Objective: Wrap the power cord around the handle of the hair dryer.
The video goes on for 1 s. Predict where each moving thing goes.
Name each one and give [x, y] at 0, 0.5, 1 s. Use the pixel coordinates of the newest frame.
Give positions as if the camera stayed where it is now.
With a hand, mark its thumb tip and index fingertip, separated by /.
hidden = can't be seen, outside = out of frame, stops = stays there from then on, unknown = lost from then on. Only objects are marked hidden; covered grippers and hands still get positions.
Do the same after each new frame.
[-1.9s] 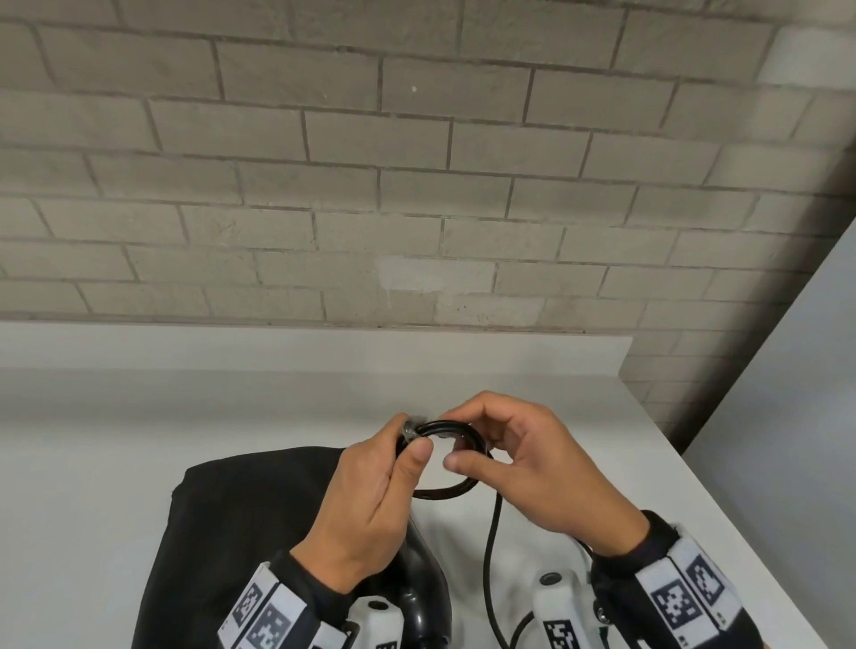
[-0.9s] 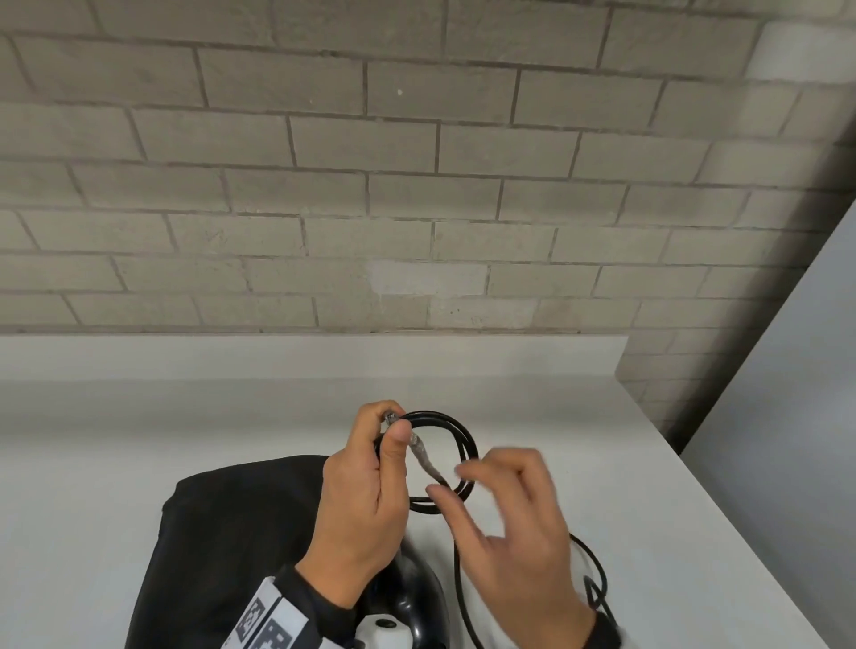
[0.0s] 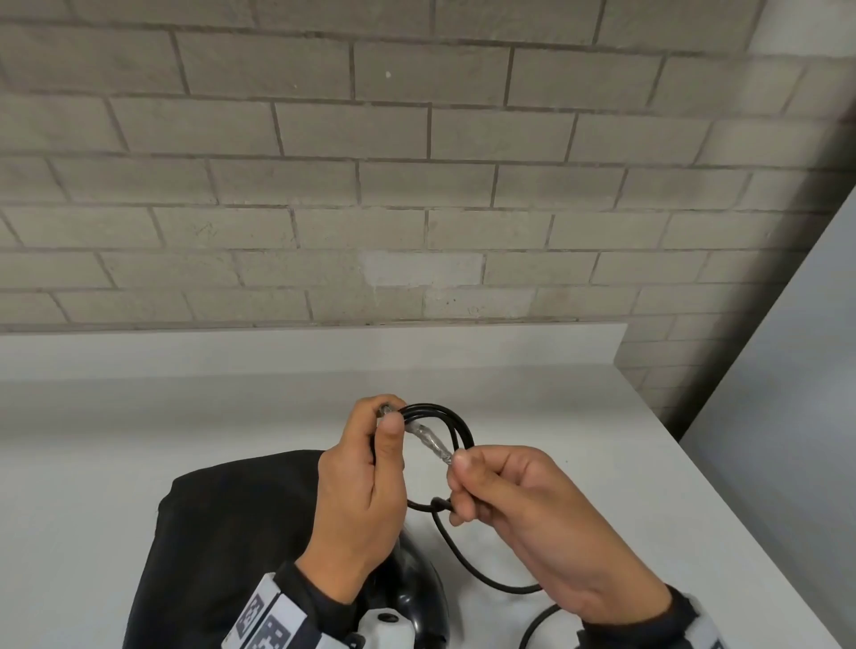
left hand: [397, 425]/[412, 410] [427, 430]/[424, 420] [424, 426]/[420, 413]
right hand: [457, 455]/[452, 497] [458, 455]/[455, 498] [423, 574]/[428, 523]

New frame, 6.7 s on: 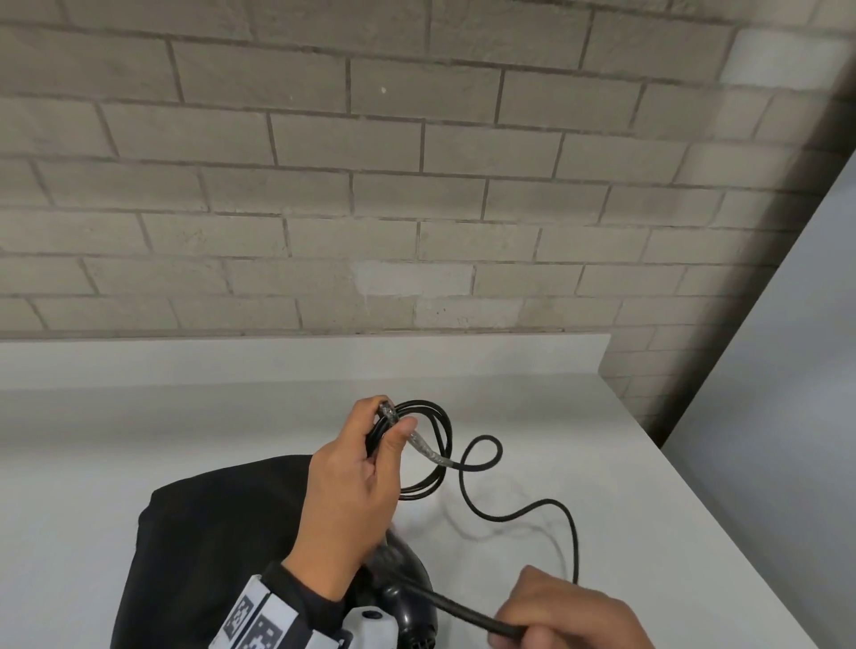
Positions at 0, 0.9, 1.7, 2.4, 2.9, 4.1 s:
black hair dryer: [401, 578] [399, 588] [403, 599] [390, 587] [394, 583] [398, 579]
black power cord: [439, 462] [425, 458] [445, 491] [425, 481] [427, 478] [421, 469]
left hand: [413, 423]/[404, 422] [408, 432]/[408, 422] [453, 485]/[433, 470] [408, 459]/[411, 461] [411, 453]/[423, 438] [399, 439]/[403, 426]
right hand: [507, 594]/[483, 626] [433, 495]/[430, 475] [433, 427]/[433, 439] [422, 471]/[403, 434] [419, 471]/[419, 395] [425, 455]/[422, 496]

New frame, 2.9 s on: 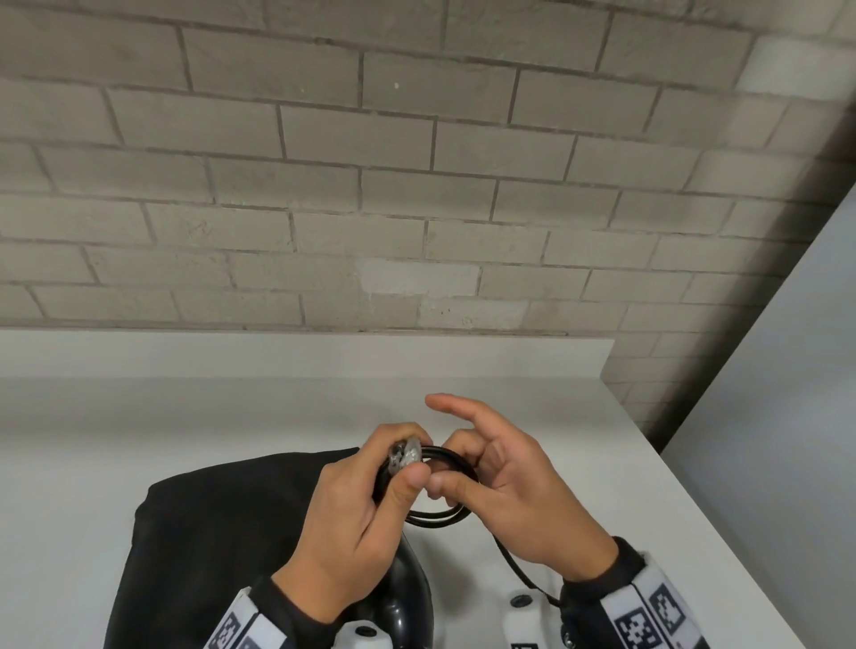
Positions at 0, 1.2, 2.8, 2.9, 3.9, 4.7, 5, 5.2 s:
black hair dryer: [403, 593] [405, 589] hidden hidden hidden [401, 570] stops
black power cord: [436, 484] [430, 475] hidden hidden hidden [429, 461] [429, 475] [429, 474]
left hand: [422, 460]/[433, 444] [409, 445]/[412, 430] unknown
right hand: [427, 476]/[428, 399] [434, 461]/[430, 503] unknown

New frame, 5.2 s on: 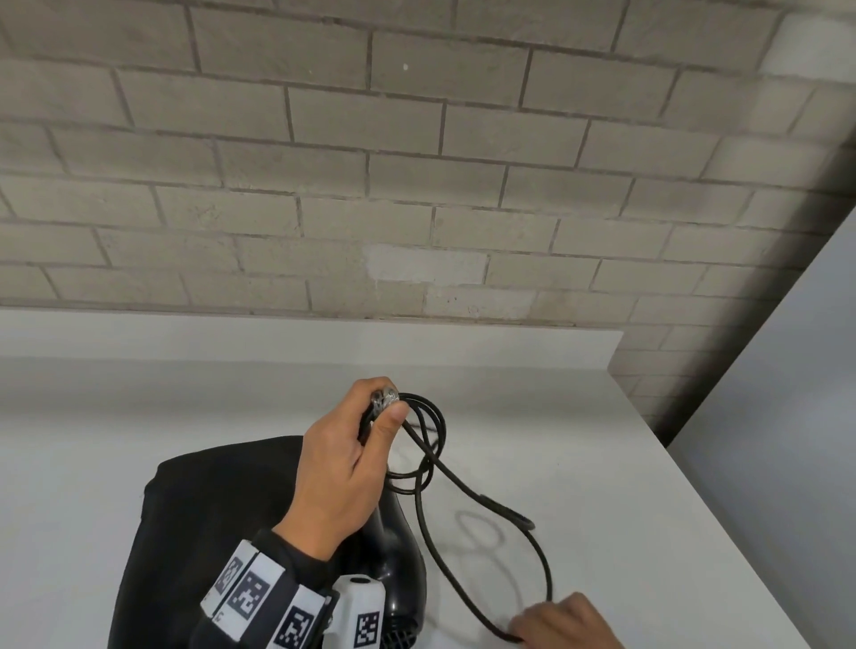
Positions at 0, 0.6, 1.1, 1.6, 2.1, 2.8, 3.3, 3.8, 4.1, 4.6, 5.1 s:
black hair dryer: [396, 551] [401, 552] [391, 550] [391, 553] [392, 557] [391, 564] [392, 566] [396, 569] stops
black power cord: [431, 458] [436, 455] [421, 454] [425, 454] [421, 452] [432, 460] [437, 460] [442, 475] [433, 469] [438, 465] [431, 460]
left hand: [397, 404]/[401, 400] [399, 404]/[402, 403] [375, 401]/[382, 400] [384, 403]/[391, 401] [401, 412]/[406, 406] [426, 422]/[436, 413] [433, 432]/[424, 438] [418, 432]/[419, 448] [409, 426]/[412, 438] [416, 427]/[422, 419] [416, 423]/[416, 404]
right hand: outside [434, 587]/[436, 547] [527, 603]/[506, 580] [482, 552]/[483, 502] [432, 468]/[425, 452] [433, 377]/[426, 398] [434, 391]/[434, 390] [437, 411]/[430, 440] [415, 460]/[415, 443] [411, 510]/[437, 483] [426, 470]/[429, 457]

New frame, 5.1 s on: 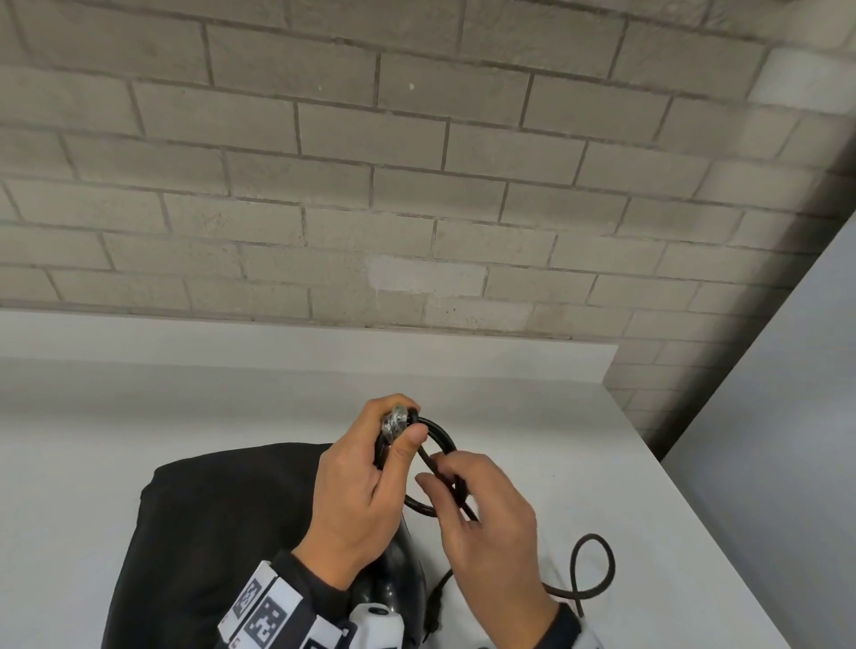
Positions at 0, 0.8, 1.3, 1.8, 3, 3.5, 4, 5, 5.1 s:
black hair dryer: [397, 579] [398, 580] [397, 574] [393, 572] [389, 555] [390, 553] [395, 551] stops
black power cord: [431, 467] [426, 465] [435, 475] [429, 485] [416, 472] [423, 472] [432, 469] [428, 456] [429, 456]
left hand: [418, 430]/[418, 412] [423, 429]/[431, 405] [427, 431]/[432, 410] [420, 434]/[418, 406] [389, 417]/[389, 397] [398, 414]/[394, 397] [409, 412]/[405, 397] [399, 405]/[394, 392] [402, 406]/[396, 391]
right hand: [425, 477]/[429, 464] [432, 458]/[425, 470] [454, 438]/[440, 464] [438, 510]/[429, 484] outside outside outside unknown

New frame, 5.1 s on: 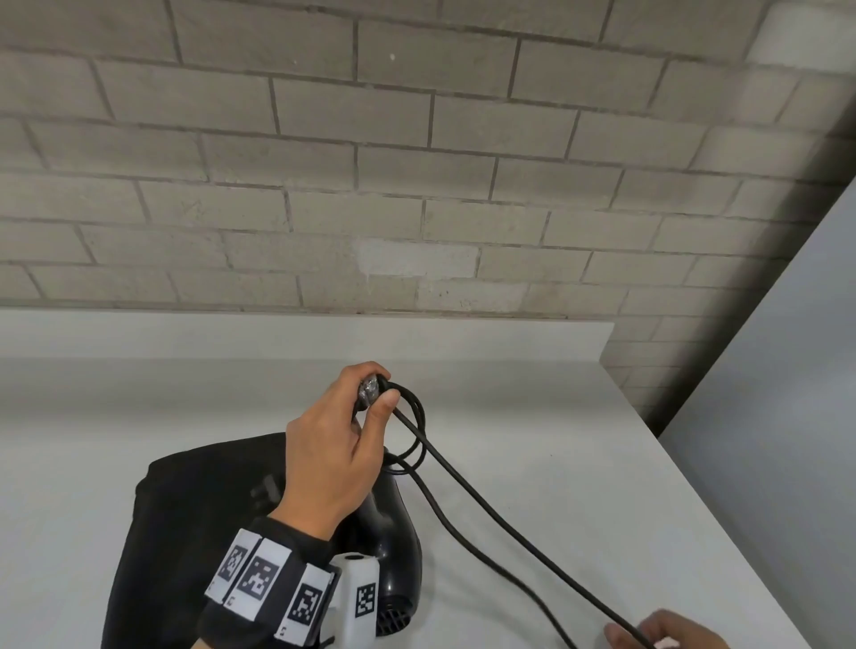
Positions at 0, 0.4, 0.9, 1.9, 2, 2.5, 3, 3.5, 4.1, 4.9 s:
black hair dryer: [389, 534] [394, 532] [384, 537] [374, 529] [378, 530] [377, 571] [380, 591] [390, 592] [393, 593] [385, 621]
black power cord: [421, 442] [426, 456] [420, 426] [377, 432] [387, 439] [429, 467] [428, 470] [443, 499] [438, 496] [431, 504]
left hand: [390, 392]/[385, 377] [401, 391]/[396, 377] [398, 392]/[396, 376] [334, 383]/[334, 373] [349, 383]/[349, 370] [406, 419]/[406, 403] [410, 433]/[414, 426] [427, 458]/[426, 462] [434, 459]/[423, 447] [414, 449]/[419, 441]
right hand: [769, 632]/[704, 593] [525, 552]/[527, 517] [404, 508]/[388, 456] [646, 621]/[644, 639] [632, 583]/[608, 584] [497, 543]/[494, 494] [461, 470]/[449, 455] [440, 410]/[432, 422] [444, 423]/[429, 437] [413, 507]/[404, 511]

